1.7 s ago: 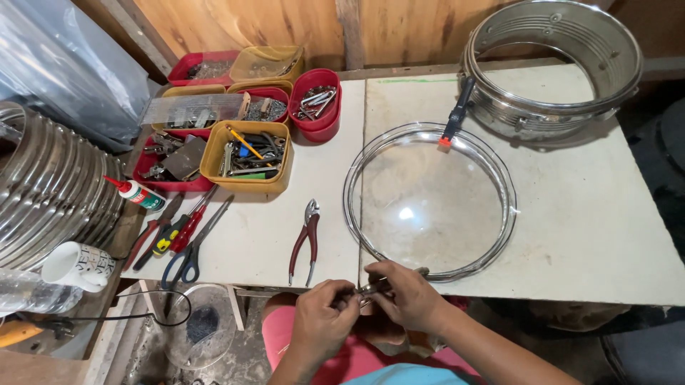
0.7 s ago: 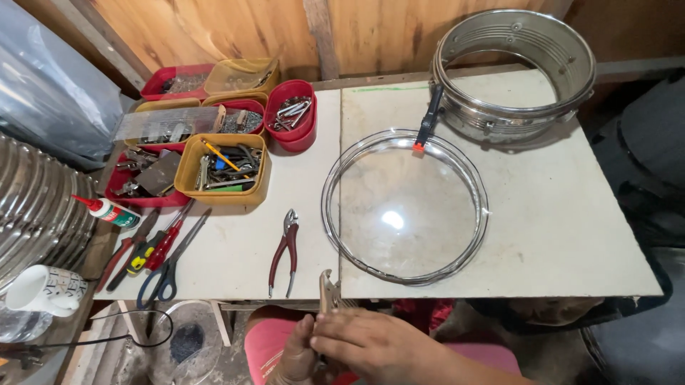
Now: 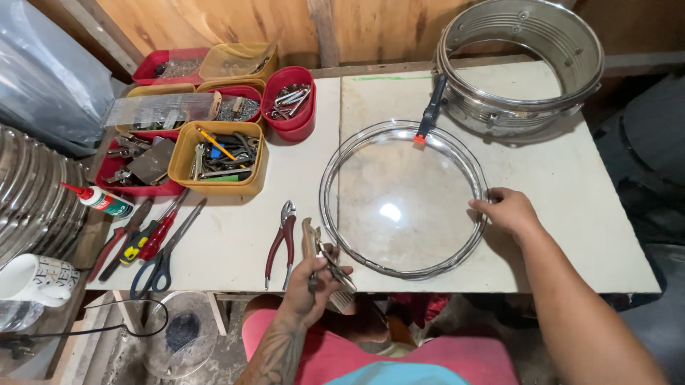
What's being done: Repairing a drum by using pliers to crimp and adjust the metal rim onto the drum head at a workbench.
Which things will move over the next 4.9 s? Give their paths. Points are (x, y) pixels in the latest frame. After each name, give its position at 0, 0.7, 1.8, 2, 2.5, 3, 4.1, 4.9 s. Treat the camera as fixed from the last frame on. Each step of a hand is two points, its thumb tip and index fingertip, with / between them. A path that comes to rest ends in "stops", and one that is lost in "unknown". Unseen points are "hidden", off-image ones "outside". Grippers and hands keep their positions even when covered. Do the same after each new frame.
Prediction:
clear drum head with metal rim and spring clamp: (405, 199) (406, 206) (395, 192) (404, 208) (394, 210) (401, 204) stops
silver locking pliers: (318, 257) (300, 261) (289, 252) (285, 265) (294, 259) (302, 257) (365, 315) (367, 314)
left hand: (325, 261)/(321, 238) (291, 266)/(302, 233) (281, 263)/(291, 218) (278, 277)/(292, 239) (291, 260)/(303, 244) (296, 259)/(306, 236) (364, 364)/(380, 316) (366, 361)/(378, 305)
right hand: (471, 204)/(490, 201) (476, 223)/(481, 212) (472, 273)/(485, 249) (481, 249)/(488, 232) (461, 224)/(460, 221) (411, 291)/(421, 261) (386, 269)/(392, 276) (385, 270)/(389, 276)

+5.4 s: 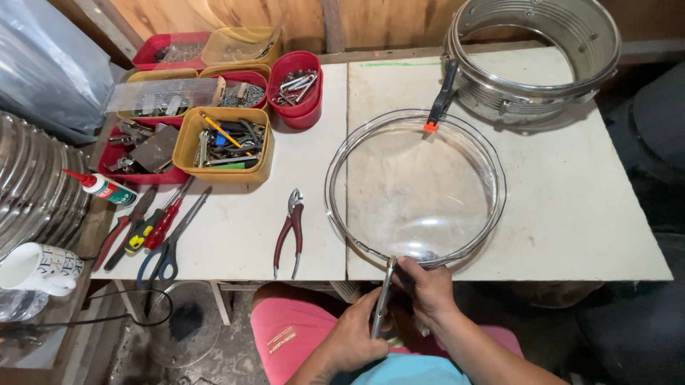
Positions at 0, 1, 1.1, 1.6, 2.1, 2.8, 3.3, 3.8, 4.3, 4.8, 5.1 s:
silver locking pliers: (383, 297) (386, 296) (386, 296) (389, 294) (389, 291) (389, 285) (401, 292) (411, 298) (410, 298) (419, 299) (419, 299)
red-handled slip-joint pliers: (291, 226) (291, 226) (291, 226) (291, 226) (291, 226) (291, 226) (291, 226) (300, 230) (364, 279) (379, 277) (378, 278)
left hand: (383, 340)/(397, 296) (384, 343)/(400, 305) (385, 342)/(401, 304) (393, 336)/(399, 319) (393, 328)/(396, 320) (389, 306)/(387, 313) (353, 257)/(338, 262) (309, 255)/(300, 246) (357, 316)/(377, 299) (363, 305)/(382, 291) (361, 307)/(375, 301)
right hand: (400, 259)/(403, 260) (400, 257)/(400, 260) (400, 257)/(400, 260) (400, 258)/(402, 263) (404, 261)/(404, 266) (380, 358)/(349, 352) (374, 360)/(368, 361) (382, 354)/(401, 357) (417, 361)/(409, 357) (421, 360)/(434, 370) (414, 357)/(425, 368)

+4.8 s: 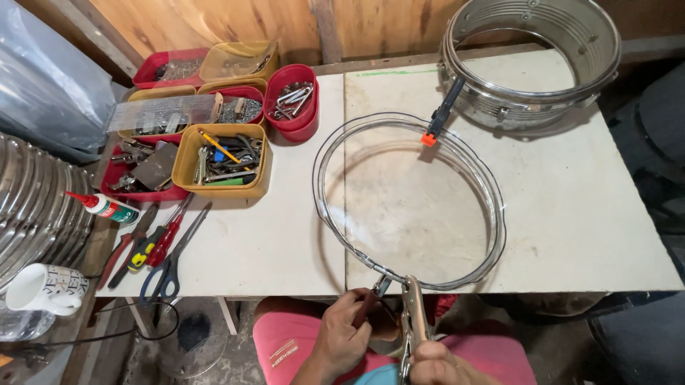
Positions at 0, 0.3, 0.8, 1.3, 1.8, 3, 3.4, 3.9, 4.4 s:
silver locking pliers: (414, 321) (414, 321) (411, 319) (409, 320) (404, 317) (389, 315) (389, 315) (388, 315) (401, 324)
left hand: (361, 323)/(380, 308) (359, 324)/(373, 318) (359, 326)/(377, 312) (363, 329)/(373, 323) (360, 329)/(364, 331) (346, 349)/(360, 345) (345, 347)/(354, 349) (351, 351)/(355, 353) (359, 338)/(368, 330)
right hand: outside (409, 383)/outside outside/(407, 384) (416, 361)/(403, 380) (407, 372)/(396, 375) (358, 368)/(382, 383) (356, 364)/(381, 382) (360, 370)/(380, 379) outside/(394, 384)

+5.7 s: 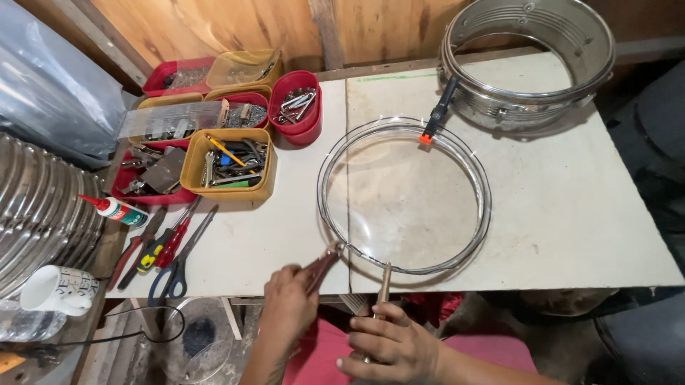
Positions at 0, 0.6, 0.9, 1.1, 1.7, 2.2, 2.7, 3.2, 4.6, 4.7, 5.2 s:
clear drum head with metal rim and spring clamp: (405, 196) (401, 195) (401, 195) (401, 195) (401, 195) (401, 195) (401, 195) (393, 186) stops
silver locking pliers: (383, 295) (366, 294) (359, 312) (382, 290) (413, 265) (356, 314) (298, 298) (307, 314) (383, 296) stops
red-handled slip-joint pliers: (318, 267) (314, 254) stops
left hand: (314, 296)/(311, 273) (363, 305)/(368, 312) (353, 309)/(386, 311) (365, 293)/(380, 305) (361, 298)/(365, 305) (382, 342)/(383, 327) (316, 317)/(326, 281) (322, 332)/(330, 305) (389, 341)/(390, 311) (389, 342)/(391, 310) (391, 341)/(396, 317)
right hand: (346, 371)/(343, 364) (360, 367)/(354, 337) (383, 304)/(375, 304) (392, 279)/(382, 280) (425, 253)/(409, 252) (360, 311)/(360, 288) (425, 260)/(418, 274) (422, 246)/(417, 257) (393, 247)/(407, 256) stops

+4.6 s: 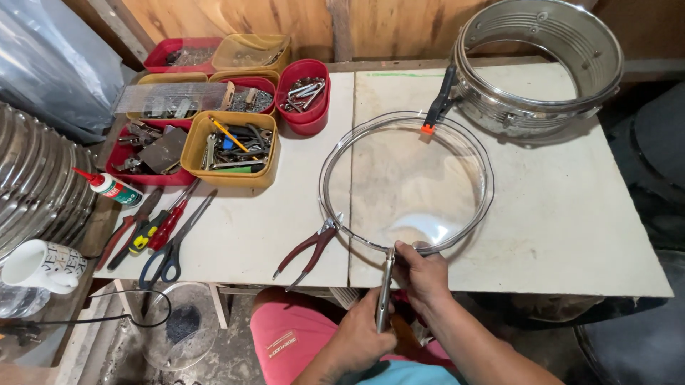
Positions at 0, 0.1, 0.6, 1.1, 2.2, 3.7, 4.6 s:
clear drum head with metal rim and spring clamp: (407, 183) (408, 183) (408, 185) (409, 186) (412, 187) (418, 185) (422, 188)
silver locking pliers: (385, 290) (386, 290) (388, 290) (387, 291) (393, 290) (401, 283) (413, 296)
left hand: (390, 335)/(392, 305) (390, 336)/(393, 305) (392, 335)/(397, 312) (397, 334)/(398, 303) (396, 327)/(395, 319) (406, 294)/(390, 311) (306, 261)/(297, 262)
right hand: (397, 243)/(410, 252) (397, 243)/(409, 252) (398, 244)/(407, 255) (399, 247)/(404, 256) (400, 248)/(399, 262) (396, 360)/(372, 338) (396, 359)/(391, 360)

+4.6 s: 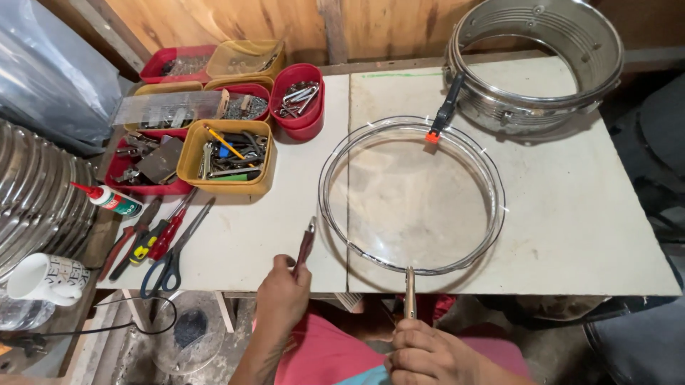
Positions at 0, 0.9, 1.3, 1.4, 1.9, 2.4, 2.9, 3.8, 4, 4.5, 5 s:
silver locking pliers: (410, 303) (411, 311) (411, 310) (410, 310) (406, 311) (404, 310) (403, 310) (398, 308) stops
red-handled slip-joint pliers: (305, 247) (370, 299) (368, 299) (368, 299) (369, 299) (370, 301) (372, 303) (366, 303) (360, 303) (363, 302) (367, 300)
left hand: (304, 266)/(295, 268) (365, 321)/(379, 311) (363, 322)/(374, 322) (362, 321)/(371, 323) (362, 324)/(381, 309) (362, 324)/(375, 323) (367, 325)/(387, 311) (358, 337)/(375, 323) (351, 345)/(368, 336) (353, 341)/(365, 343) (362, 341)/(370, 344)
right hand: (393, 367)/(388, 368) (384, 379)/(400, 379) (393, 377)/(402, 379) (385, 377)/(404, 383) (376, 376)/(395, 383) (374, 374)/(395, 382) (371, 371)/outside (370, 366)/(387, 379) (372, 363)/(372, 368) (365, 376)/(367, 373) (369, 371)/(370, 369)

